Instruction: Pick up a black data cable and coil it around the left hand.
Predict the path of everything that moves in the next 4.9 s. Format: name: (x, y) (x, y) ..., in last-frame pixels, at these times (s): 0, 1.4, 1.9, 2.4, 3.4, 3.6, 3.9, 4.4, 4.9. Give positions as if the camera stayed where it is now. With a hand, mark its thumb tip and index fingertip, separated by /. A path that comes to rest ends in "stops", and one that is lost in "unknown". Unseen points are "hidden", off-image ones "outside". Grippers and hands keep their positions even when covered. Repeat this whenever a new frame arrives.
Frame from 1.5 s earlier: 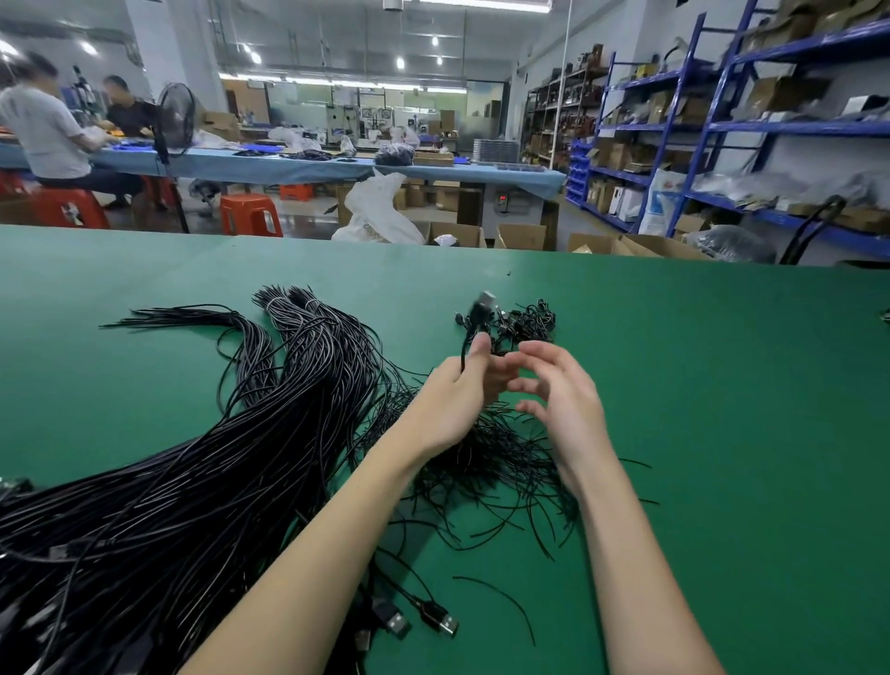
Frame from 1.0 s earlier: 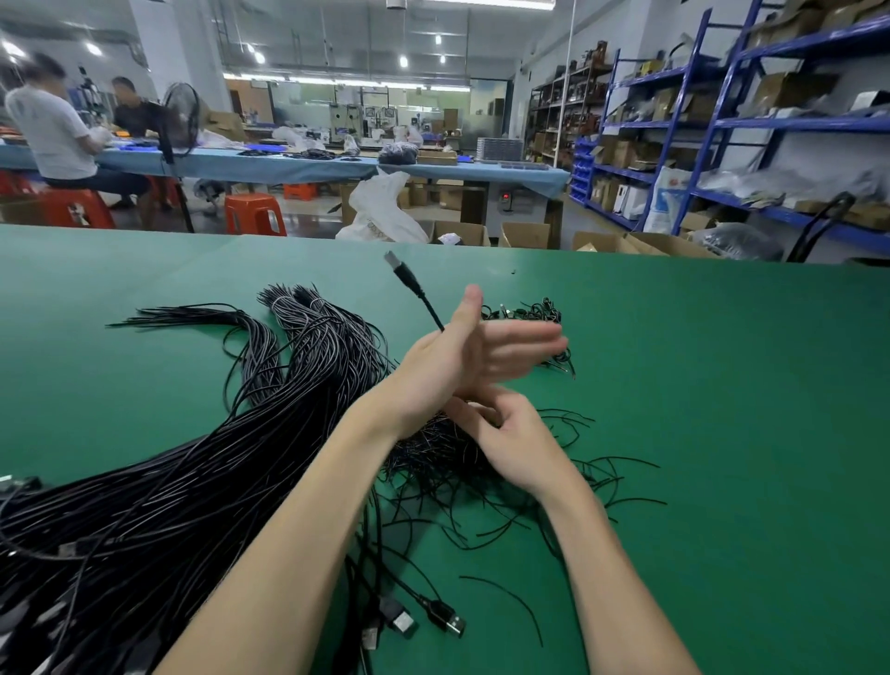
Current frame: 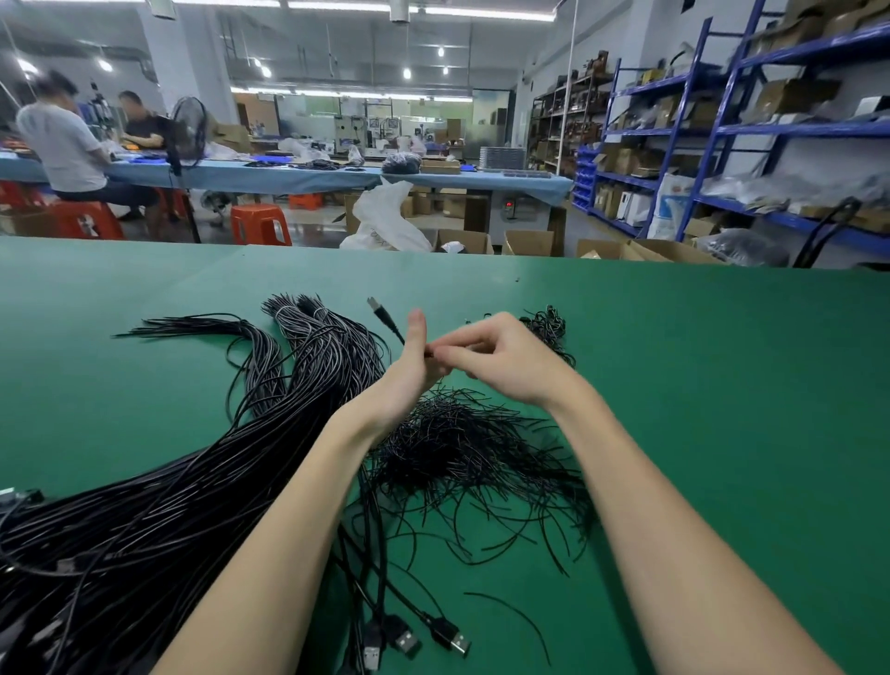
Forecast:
black USB data cable: (414, 351) (420, 368) (429, 393) (434, 383) (451, 398) (454, 383) (476, 411) (480, 412) (507, 404)
left hand: (423, 308)/(490, 344) (416, 313)/(467, 317) (447, 328)/(518, 374) (446, 332)/(491, 353) (486, 362)/(503, 362) (483, 370)/(509, 383) (501, 422)/(514, 461) (513, 420)/(513, 459) (504, 383)/(517, 410)
right hand: (438, 352)/(422, 351) (438, 348)/(434, 389) (451, 427)/(455, 435) (462, 335)/(451, 343) (460, 391)/(462, 383) (493, 357)/(493, 356) (453, 363)/(456, 391) (460, 375)/(468, 400) (500, 356)/(495, 383)

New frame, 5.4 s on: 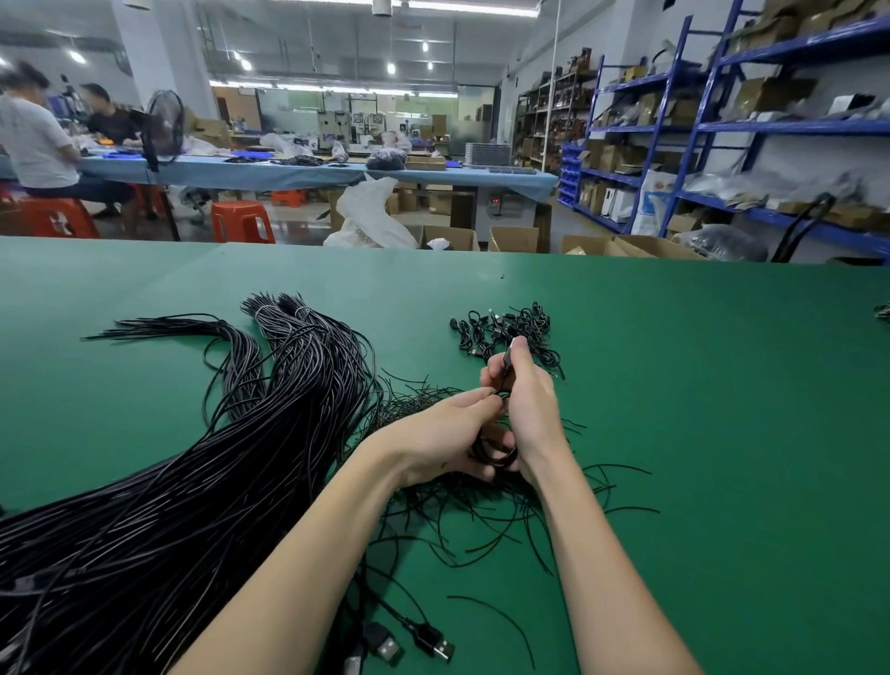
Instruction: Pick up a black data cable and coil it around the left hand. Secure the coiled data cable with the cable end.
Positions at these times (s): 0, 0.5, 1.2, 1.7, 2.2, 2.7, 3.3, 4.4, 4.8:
black USB data cable: (495, 425) (494, 428) (488, 409) (489, 395) (498, 391) (484, 414) (487, 398) (448, 379) (454, 383)
left hand: (502, 396)/(517, 414) (505, 415)/(527, 411) (506, 377)/(509, 402) (486, 383)/(490, 411) (485, 388)/(492, 411) (490, 417)/(491, 445) (481, 400)/(491, 407) (450, 381)/(456, 385) (453, 385)/(459, 389)
right hand: (515, 334)/(485, 378) (503, 347)/(472, 378) (500, 358)/(471, 384) (487, 360)/(479, 389) (484, 365)/(486, 396) (470, 385)/(469, 412) (481, 367)/(482, 394) (529, 427)/(503, 422) (476, 440)/(476, 442)

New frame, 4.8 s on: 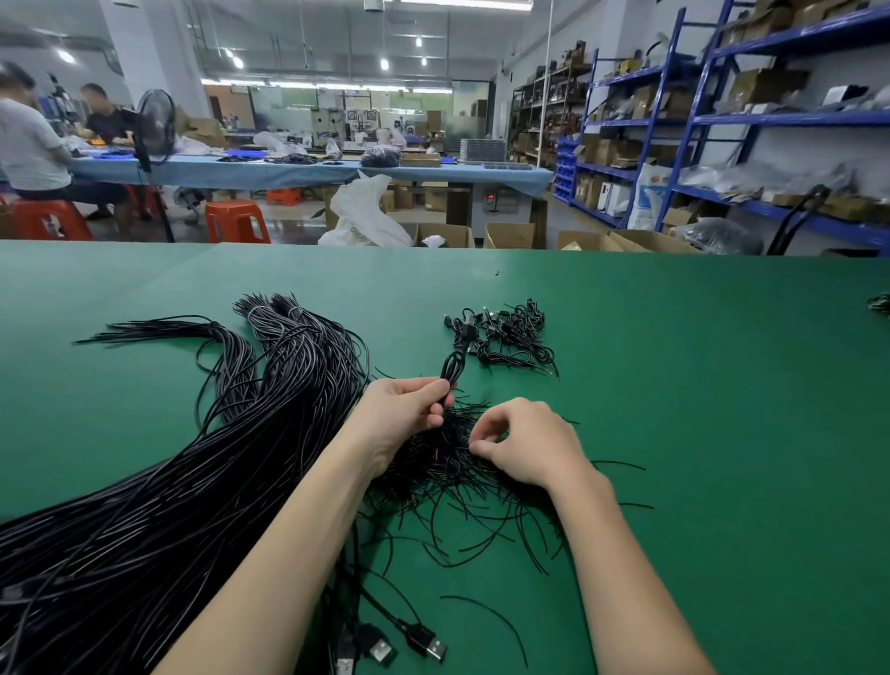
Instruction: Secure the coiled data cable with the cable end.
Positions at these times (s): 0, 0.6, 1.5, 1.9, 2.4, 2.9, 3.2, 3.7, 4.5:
black USB data cable: (448, 383) (448, 381) (482, 392) (477, 390) (482, 402) (483, 424) (493, 427) (487, 409) (472, 376)
black twist tie: hidden (485, 416) (473, 373) (466, 376) (475, 395) (475, 411) (478, 405) (483, 395) (479, 375)
left hand: (447, 385)/(452, 388) (447, 384)/(451, 388) (469, 387)/(489, 405) (466, 376)/(483, 394) (479, 398)/(492, 407) (473, 417)/(482, 416) (492, 425)/(504, 423) (480, 401)/(465, 379) (477, 378)/(445, 331)
right hand: (470, 439)/(470, 441) (488, 412)/(484, 413) (472, 399)/(480, 400) (464, 395)/(475, 398) (492, 427)/(483, 418) (477, 418)/(477, 410) (494, 419)/(495, 409) (486, 400)/(487, 390) (483, 371)/(482, 366)

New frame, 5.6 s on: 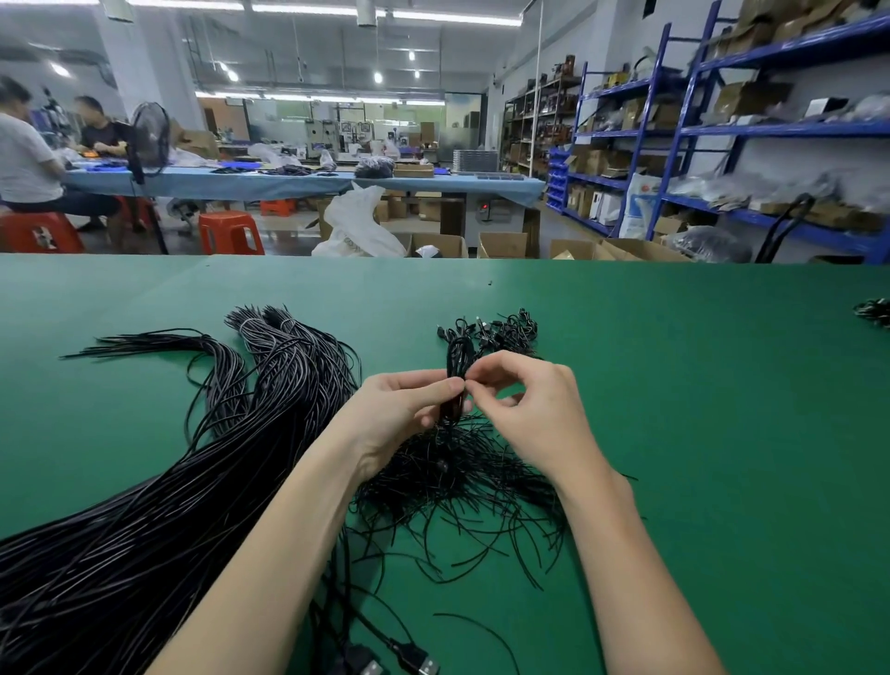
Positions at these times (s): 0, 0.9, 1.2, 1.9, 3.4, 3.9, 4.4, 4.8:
black twist tie: (464, 383) (462, 385) (472, 389) (461, 389) (467, 406) (448, 387) (456, 389) (455, 385)
left hand: (462, 389)/(466, 383) (454, 381)/(458, 377) (463, 387)/(474, 385) (457, 390)/(467, 394) (459, 404)/(470, 387) (441, 387)/(446, 381) stops
right hand: (471, 385)/(465, 382) (468, 383)/(465, 382) (477, 391)/(474, 379) (467, 390)/(464, 391) (465, 410)/(459, 406) (459, 395)/(454, 390) (460, 395)/(457, 385) (465, 388)/(460, 384)

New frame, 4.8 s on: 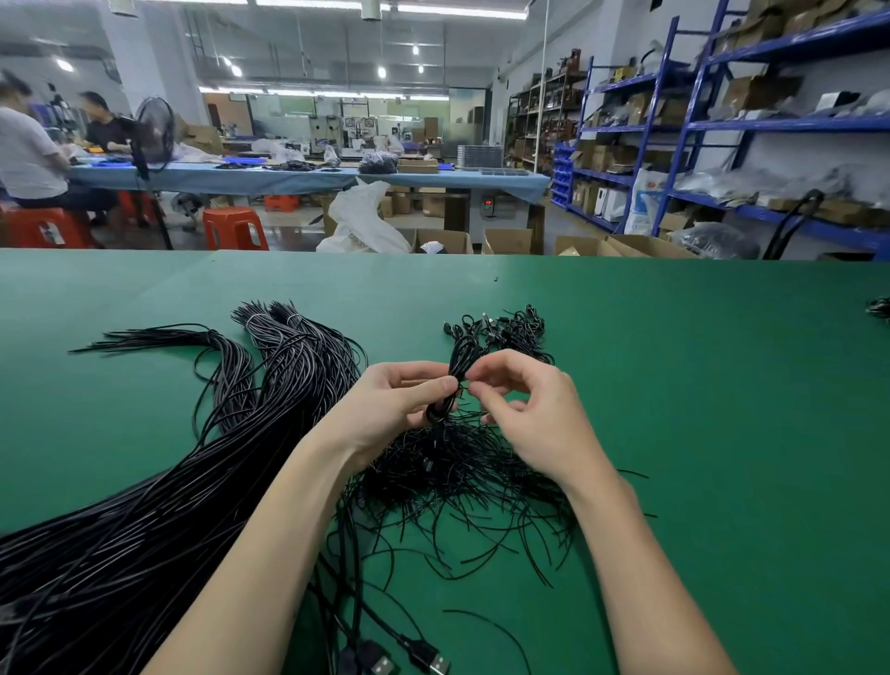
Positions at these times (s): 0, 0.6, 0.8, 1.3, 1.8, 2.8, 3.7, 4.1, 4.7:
black USB data cable: (453, 380) (460, 378) (462, 382) (460, 381) (460, 397) (450, 392) (460, 391) (446, 389) (438, 378)
black twist tie: (463, 381) (469, 381) (471, 386) (469, 387) (466, 404) (458, 393) (466, 403) (452, 395) (446, 384)
left hand: (455, 387)/(458, 377) (464, 381)/(469, 377) (467, 387)/(475, 377) (463, 387)/(460, 378) (468, 402)/(471, 402) (459, 397)/(461, 395) (461, 398)/(461, 387) (450, 392)/(457, 391) (444, 381)/(447, 379)
right hand: (473, 385)/(468, 381) (472, 387)/(471, 383) (477, 386)/(472, 387) (476, 393)/(471, 395) (467, 411)/(466, 408) (462, 399)/(457, 390) (462, 411)/(460, 415) (449, 398)/(453, 398) (448, 387)/(447, 386)

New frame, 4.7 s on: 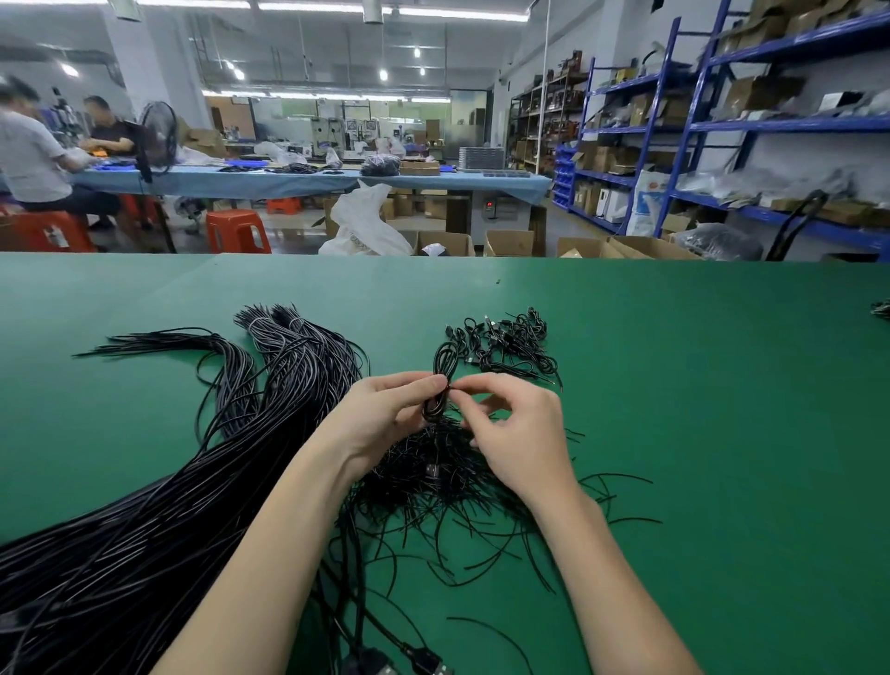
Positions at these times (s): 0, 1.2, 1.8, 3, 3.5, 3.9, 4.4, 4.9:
black USB data cable: (441, 383) (449, 390) (443, 389) (451, 393) (445, 398) (454, 398) (469, 353) (465, 343)
left hand: (447, 386)/(450, 383) (449, 393)/(448, 379) (443, 393)/(445, 386) (455, 383)/(455, 405) (454, 384)/(455, 405) (455, 372)/(461, 391) (422, 376)/(432, 383) (424, 373)/(440, 387)
right hand: (451, 391)/(450, 391) (449, 407)/(450, 409) (450, 398)/(449, 409) (466, 387)/(463, 407) (455, 397)/(467, 427) (454, 387)/(443, 397) (469, 347)/(475, 350) (448, 377)/(463, 353)

